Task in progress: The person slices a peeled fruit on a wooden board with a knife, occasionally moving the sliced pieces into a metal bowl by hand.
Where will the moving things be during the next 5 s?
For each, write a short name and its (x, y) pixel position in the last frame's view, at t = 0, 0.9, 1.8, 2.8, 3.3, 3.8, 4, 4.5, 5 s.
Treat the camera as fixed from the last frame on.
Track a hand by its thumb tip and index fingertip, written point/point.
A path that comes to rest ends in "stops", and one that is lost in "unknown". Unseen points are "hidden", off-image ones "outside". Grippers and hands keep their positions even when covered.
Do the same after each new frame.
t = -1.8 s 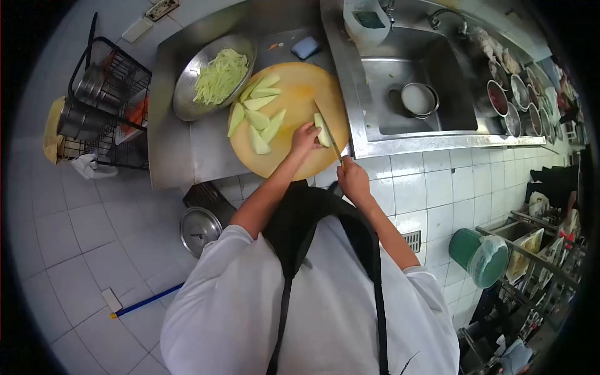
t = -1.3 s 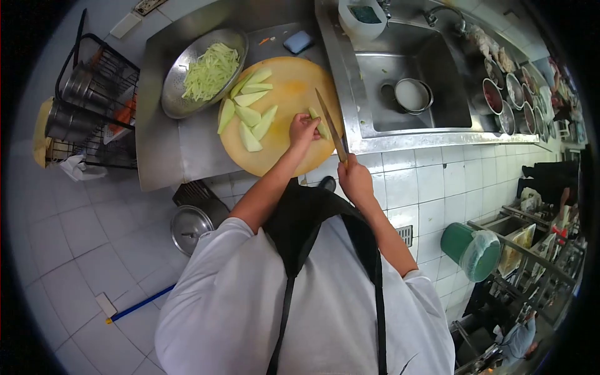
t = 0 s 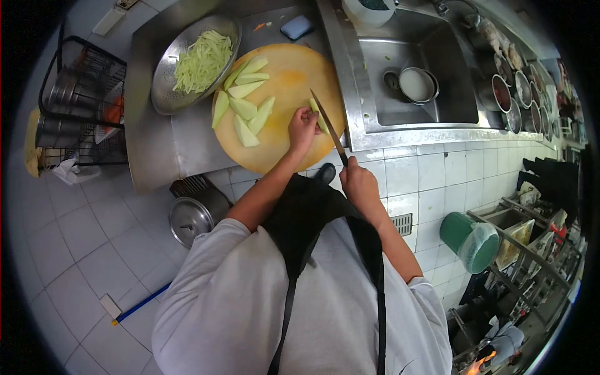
long kitchen knife: (335, 135) (328, 127) (324, 115) (331, 134) (330, 134) (328, 133) (327, 131) (327, 127) (318, 117)

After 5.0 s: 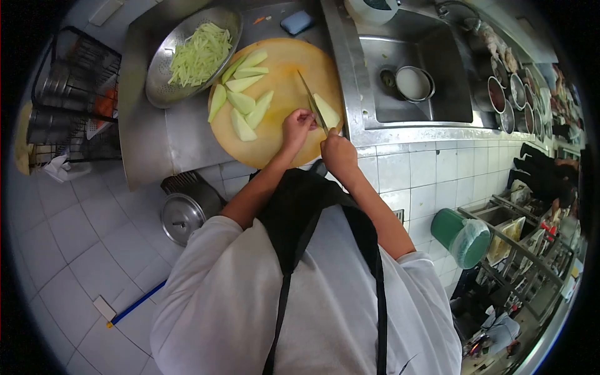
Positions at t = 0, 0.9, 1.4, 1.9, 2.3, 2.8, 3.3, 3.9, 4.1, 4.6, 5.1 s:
long kitchen knife: (318, 112) (321, 123) (348, 144) (342, 142) (335, 138) (333, 130) (333, 129) (332, 136) (330, 132) stops
left hand: (313, 115)/(313, 115) (311, 115)/(304, 114) (321, 113)/(312, 105) (315, 120)/(313, 105) (316, 121)/(317, 106) (318, 125)/(316, 110) (322, 140)/(318, 113) (321, 139)/(316, 118) (318, 134)/(311, 116) (312, 120)/(308, 115) (311, 123)/(306, 112)
right hand: (325, 141)/(333, 140) (328, 149)/(335, 149) (353, 173)/(359, 173) (348, 172)/(353, 172) (344, 167)/(350, 168) (341, 157)/(346, 158) (342, 158)/(347, 159) (339, 166)/(345, 165) (336, 163)/(341, 162) (334, 161)/(340, 160) (338, 158)/(343, 157)

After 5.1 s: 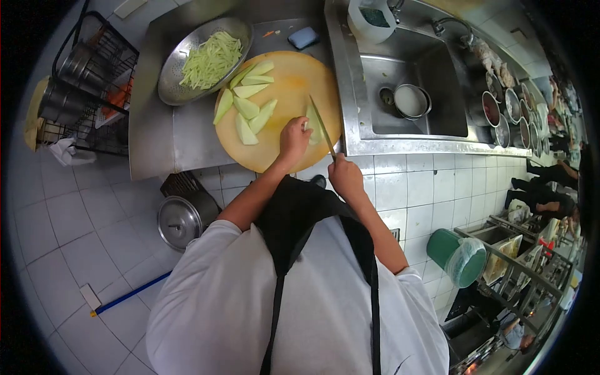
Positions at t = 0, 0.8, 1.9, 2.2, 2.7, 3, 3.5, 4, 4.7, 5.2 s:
long kitchen knife: (327, 138) (336, 145) (329, 147) (327, 138) (330, 150) (336, 145) (331, 157) (327, 147) (323, 138) (324, 145)
left hand: (310, 131)/(306, 120) (316, 145)/(316, 108) (312, 129)/(305, 113) (313, 129)/(306, 113) (311, 130)/(305, 115) (311, 131)/(306, 117) (307, 129)/(306, 120) (301, 128)/(300, 113) stops
right hand: (334, 165)/(339, 164) (340, 173)/(346, 175) (340, 174)/(346, 174) (336, 165)/(341, 163) (345, 177)/(350, 177) (346, 174)/(351, 175) (345, 194)/(349, 193) (338, 174)/(343, 174) (333, 162)/(338, 162) (336, 170)/(342, 171)

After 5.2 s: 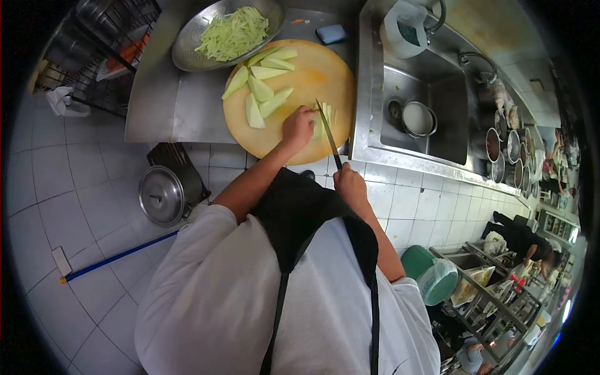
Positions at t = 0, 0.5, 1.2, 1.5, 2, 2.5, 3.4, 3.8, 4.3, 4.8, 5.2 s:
long kitchen knife: (332, 143) (331, 139) (330, 144) (333, 138) (331, 147) (326, 138) (324, 135) (326, 141) (320, 139) (326, 139) (324, 143)
left hand: (312, 122)/(316, 111) (312, 123)/(314, 113) (313, 123)/(315, 113) (312, 123)/(312, 117) (312, 122)/(313, 116) (312, 123)/(313, 116) (311, 125)/(311, 119) stops
right hand: (339, 171)/(344, 173) (339, 168)/(344, 170) (337, 170)/(342, 172) (339, 164)/(344, 167) (340, 174)/(345, 176) (333, 164)/(338, 166) (330, 162)/(335, 163) (335, 169)/(340, 169) (327, 166)/(333, 168) (333, 167)/(338, 166) (330, 173)/(337, 172)

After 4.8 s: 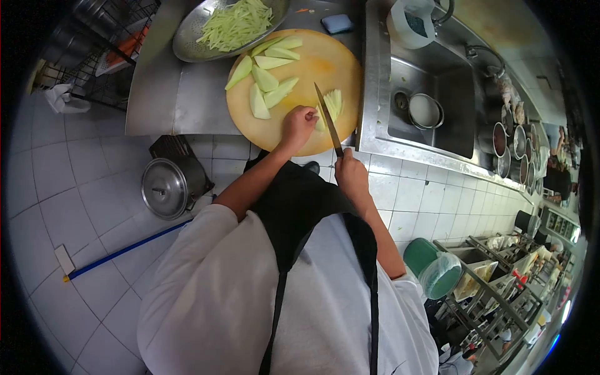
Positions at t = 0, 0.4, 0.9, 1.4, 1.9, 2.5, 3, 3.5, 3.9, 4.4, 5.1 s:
long kitchen knife: (333, 130) (331, 134) (327, 130) (326, 133) (326, 131) (319, 127) (353, 124) (331, 142) (331, 122) (332, 89) (345, 139)
peeled pale green fruit wedge: (328, 109) (329, 108) (329, 108) (328, 108) (329, 108) (331, 108) (332, 107) (337, 100) (330, 80) (223, 12) hidden
left hand: (316, 118)/(313, 112) (316, 118)/(314, 112) (316, 117)/(315, 113) (314, 117)/(313, 114) (313, 118)/(311, 117) (313, 121)/(312, 117) (321, 118)/(315, 106) (343, 106)/(334, 88) (333, 81)/(323, 63) (219, 6)/(216, 6) (327, 114)/(323, 100)
right hand: (340, 159)/(345, 158) (337, 165)/(344, 163) (334, 157)/(338, 156) (333, 163)/(337, 164) (331, 160)/(336, 160) (323, 155)/(329, 154) (349, 150)/(354, 155) (334, 154)/(330, 161) (333, 140)/(334, 146) (336, 117)/(339, 123) (348, 157)/(344, 163)

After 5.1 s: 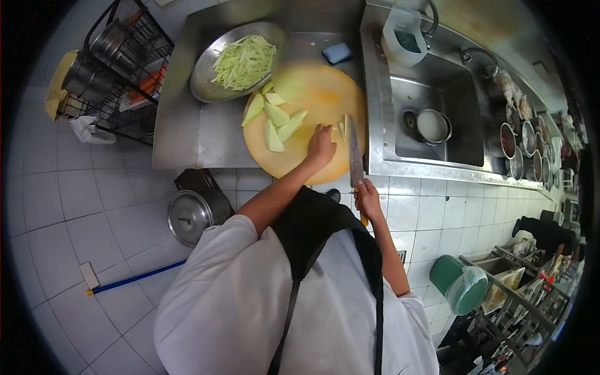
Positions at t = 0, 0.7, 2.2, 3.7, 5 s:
long kitchen knife: (355, 164) (347, 171) (344, 138) (350, 159) (355, 172)
peeled pale green fruit wedge: (277, 114) (277, 114) (277, 114) (338, 136) (339, 135)
left hand: (336, 142)/(331, 130) (322, 132)/(321, 129) (249, 86)/(246, 87) (344, 137)/(336, 133) (340, 128)/(336, 115)
right hand: (359, 181)/(356, 187) (354, 188)/(353, 194) (350, 160)/(351, 169) (352, 185)/(357, 183) (357, 201)/(363, 199)

